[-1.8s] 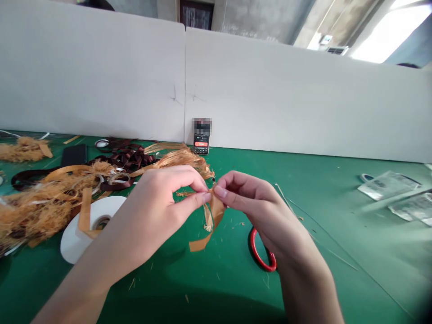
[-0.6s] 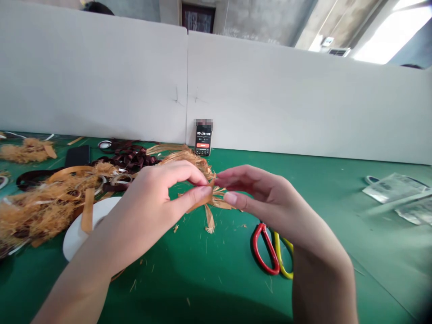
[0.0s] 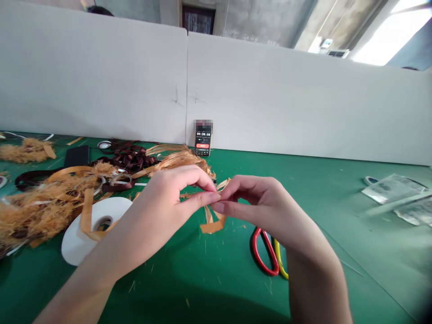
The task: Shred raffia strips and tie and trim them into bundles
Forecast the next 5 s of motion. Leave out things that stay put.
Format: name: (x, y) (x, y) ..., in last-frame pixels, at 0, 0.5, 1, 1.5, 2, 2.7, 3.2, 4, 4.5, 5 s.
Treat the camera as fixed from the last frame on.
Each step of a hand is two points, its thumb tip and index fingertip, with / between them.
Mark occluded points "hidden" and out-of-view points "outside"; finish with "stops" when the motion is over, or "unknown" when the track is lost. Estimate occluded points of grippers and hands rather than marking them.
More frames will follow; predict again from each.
tan raffia ribbon strip: (219, 216) (225, 221) (221, 219) (227, 217) (224, 216) (214, 216) (212, 218) (193, 248) (191, 256) (189, 268)
left hand: (220, 193)/(214, 202) (213, 180)/(209, 186) (215, 184)/(208, 198) (200, 163)/(197, 174) (221, 192)/(214, 201) (226, 200)/(216, 177) (229, 201)/(221, 176) (219, 214)/(205, 197) (219, 224)/(206, 209) (219, 232)/(206, 214)
right hand: (212, 206)/(220, 206) (217, 204)/(227, 202) (216, 206)/(224, 206) (216, 204)/(225, 206) (218, 200)/(223, 198) (222, 188)/(225, 194) (233, 173)/(234, 183) (250, 192)/(247, 201) (263, 184)/(263, 195) (264, 186)/(268, 194)

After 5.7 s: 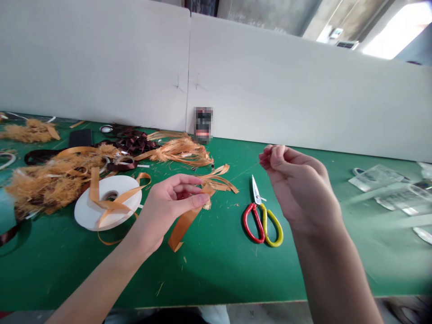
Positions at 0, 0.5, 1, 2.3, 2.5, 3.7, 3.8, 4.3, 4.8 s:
tan raffia ribbon strip: (186, 221) (185, 225) (187, 228) (190, 221) (194, 220) (196, 211) (193, 212) (194, 228) (184, 221)
left hand: (213, 195)/(201, 185) (211, 196)/(201, 187) (211, 200)/(202, 189) (210, 184)/(204, 177) (207, 183)/(197, 175) (211, 192)/(199, 178) (209, 190)/(197, 177) (207, 191)/(197, 178) (205, 190)/(196, 179)
right hand: (268, 146)/(275, 157) (267, 152)/(277, 156) (268, 157)/(282, 159) (210, 191)/(211, 193) (212, 193)/(212, 195) (213, 185)/(221, 173) (217, 181)/(225, 171) (226, 176)/(242, 177) (239, 181)/(242, 176)

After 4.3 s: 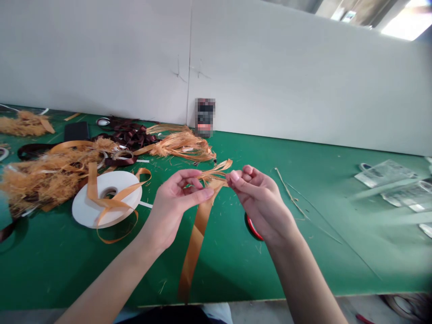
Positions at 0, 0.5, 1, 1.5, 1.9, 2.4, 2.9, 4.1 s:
tan raffia ribbon strip: (198, 229) (187, 222) (191, 221) (197, 208) (202, 202) (214, 193) (215, 191) (228, 218)
left hand: (212, 190)/(201, 175) (210, 189)/(199, 177) (212, 187)/(205, 174) (211, 186)/(205, 178) (209, 190)/(200, 181) (221, 193)/(210, 177) (220, 194)/(214, 181) (218, 184)/(216, 190)
right hand: (233, 173)/(249, 174) (245, 178)/(248, 172) (222, 180)/(221, 181) (221, 182)/(217, 186) (244, 170)/(239, 175) (223, 181)/(226, 175) (237, 173)/(250, 173) (221, 189)/(222, 196)

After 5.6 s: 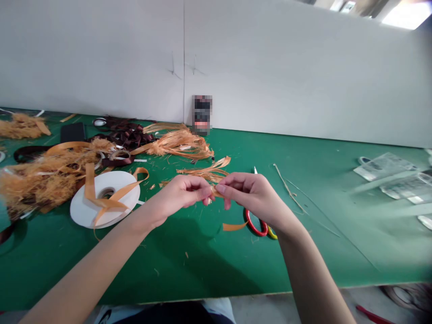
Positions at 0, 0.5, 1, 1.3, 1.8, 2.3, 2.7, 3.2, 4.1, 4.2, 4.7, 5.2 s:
tan raffia ribbon strip: (220, 195) (215, 191) (211, 192) (211, 192) (210, 202) (217, 215) (215, 223) (211, 224) (203, 204) (196, 205) (182, 175) (181, 176)
red and yellow scissors: (259, 221) (259, 221) (259, 221) (259, 221) (259, 221) (259, 221) (259, 221) (259, 221) (268, 210) (267, 209) (257, 200) (224, 200)
left hand: (217, 189)/(209, 200) (190, 163)/(196, 173) (205, 178)/(200, 189) (202, 173)/(197, 185) (186, 164)/(184, 179) (210, 184)/(208, 190) (213, 193)/(209, 202) (210, 196)/(205, 204) (199, 173)/(196, 171) (198, 169)/(196, 169) (197, 153)/(194, 150) (197, 155)/(193, 152)
right hand: (216, 186)/(217, 193) (218, 186)/(220, 192) (212, 188)/(212, 194) (208, 190)/(211, 196) (210, 200)/(215, 204) (210, 185)/(213, 191) (211, 184)/(212, 187) (218, 185)/(216, 185) (266, 221)/(273, 229) unknown

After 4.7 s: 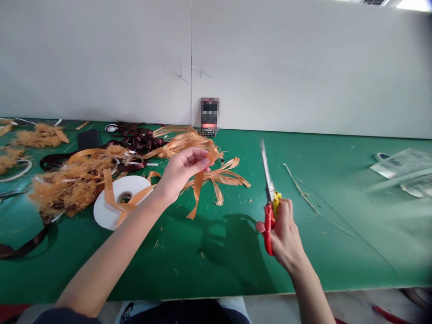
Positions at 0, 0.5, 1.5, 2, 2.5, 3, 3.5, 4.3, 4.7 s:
tan raffia ribbon strip: (198, 182) (197, 183) (208, 191) (206, 183) (220, 181) (223, 178) (219, 179) (218, 184) (219, 186)
red and yellow scissors: (271, 203) (239, 205) (247, 214) (278, 221) (270, 215) stops
left hand: (212, 161)/(208, 157) (212, 163)/(208, 160) (223, 175)/(217, 173) (218, 166)/(214, 169) (230, 156)/(218, 157) (227, 158)/(219, 166) (227, 165)/(216, 155) (227, 170)/(217, 160) (231, 172)/(221, 160)
right hand: (256, 215)/(267, 212) (230, 222)/(244, 208) (243, 219)/(244, 223) (274, 223)/(281, 235) (230, 158)/(225, 162) (230, 166)/(224, 175) (226, 164)/(223, 172) (230, 155)/(234, 144) (227, 161)/(229, 148)

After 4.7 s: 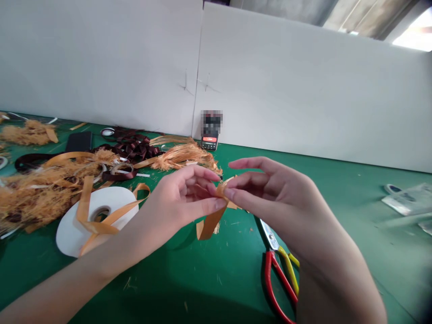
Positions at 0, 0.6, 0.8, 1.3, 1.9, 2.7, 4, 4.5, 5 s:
tan raffia ribbon strip: (213, 219) (204, 220) (204, 221) (204, 223) (205, 226) (207, 227) (202, 218) (200, 217) (202, 221)
left hand: (230, 201)/(218, 183) (226, 201)/(213, 185) (226, 202)/(215, 185) (228, 207)/(218, 189) (231, 209)/(221, 192) (232, 216)/(224, 202) (226, 197)/(219, 184) (223, 195)/(214, 184) (224, 198)/(217, 188)
right hand: (226, 187)/(229, 169) (240, 173)/(248, 159) (239, 171)/(244, 158) (233, 179)/(243, 164) (228, 181)/(236, 165) (247, 165)/(262, 164) (225, 192)/(228, 173) (237, 178)/(243, 164) (229, 195)/(234, 171)

